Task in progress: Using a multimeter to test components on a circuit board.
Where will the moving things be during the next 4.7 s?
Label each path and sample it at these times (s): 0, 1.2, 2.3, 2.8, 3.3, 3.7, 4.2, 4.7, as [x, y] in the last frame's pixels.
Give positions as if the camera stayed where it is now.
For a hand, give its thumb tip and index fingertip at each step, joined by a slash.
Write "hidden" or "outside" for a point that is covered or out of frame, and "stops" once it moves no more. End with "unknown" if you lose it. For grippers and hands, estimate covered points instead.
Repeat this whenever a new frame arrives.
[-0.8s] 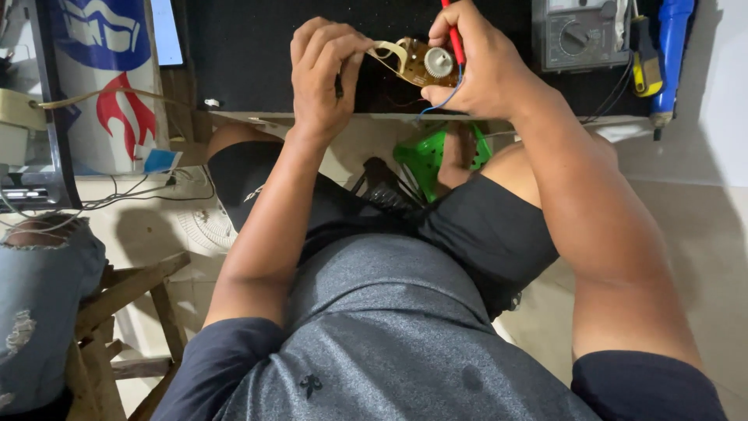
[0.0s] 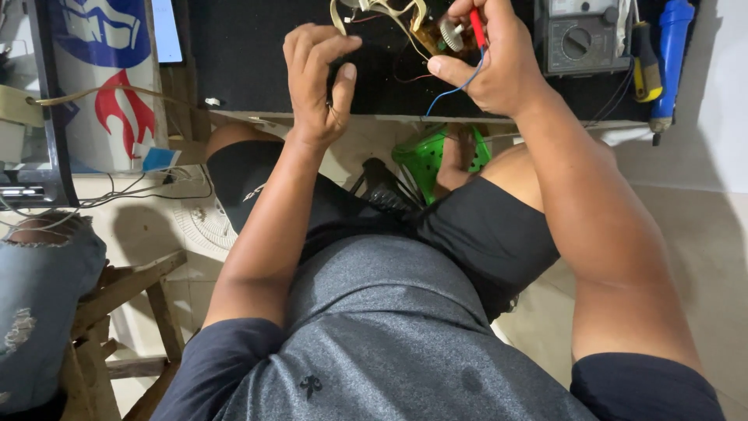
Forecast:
brown circuit board with white knob and wires: [444, 33] [444, 31] [419, 71] stops
red multimeter probe: [478, 28] [477, 28] [453, 36] stops
black multimeter probe: [331, 89] [326, 84] [359, 100] stops
left hand: [345, 68]/[355, 45] [338, 51]/[343, 37] [395, 75]/[393, 64] [395, 78]/[393, 66] stops
right hand: [433, 65]/[456, 15] [434, 58]/[459, 20] [421, 52]/[433, 39] [431, 49]/[432, 36] [427, 54]/[441, 37] [427, 50]/[442, 36] [427, 50]/[440, 29] [433, 50]/[440, 31]

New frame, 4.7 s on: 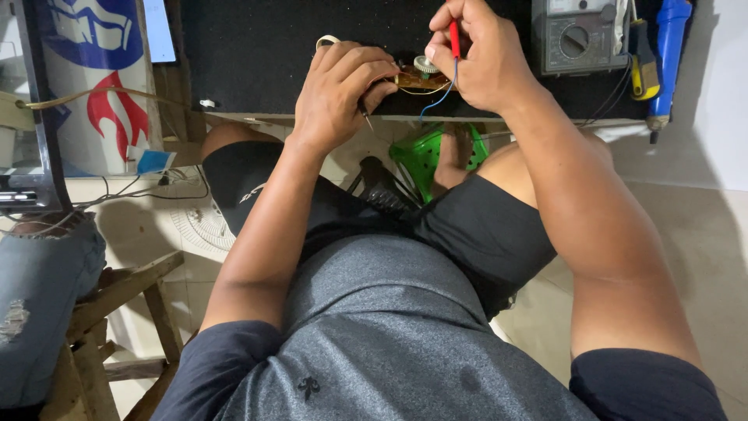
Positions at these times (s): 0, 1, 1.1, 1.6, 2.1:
brown circuit board with white knob and wires: [421, 75] [420, 72] [420, 67] [415, 62] [407, 41]
black multimeter probe: [361, 104] [361, 102] [357, 99] [351, 95] [299, 68]
left hand: [397, 83]/[394, 68] [395, 76]/[393, 64] [387, 72]/[387, 59] [377, 70]/[381, 57] [261, 88]/[299, 44]
right hand: [431, 50]/[439, 30] [427, 47]/[439, 29] [434, 41]/[447, 22] [449, 67]/[447, 49] [430, 55]/[431, 53]

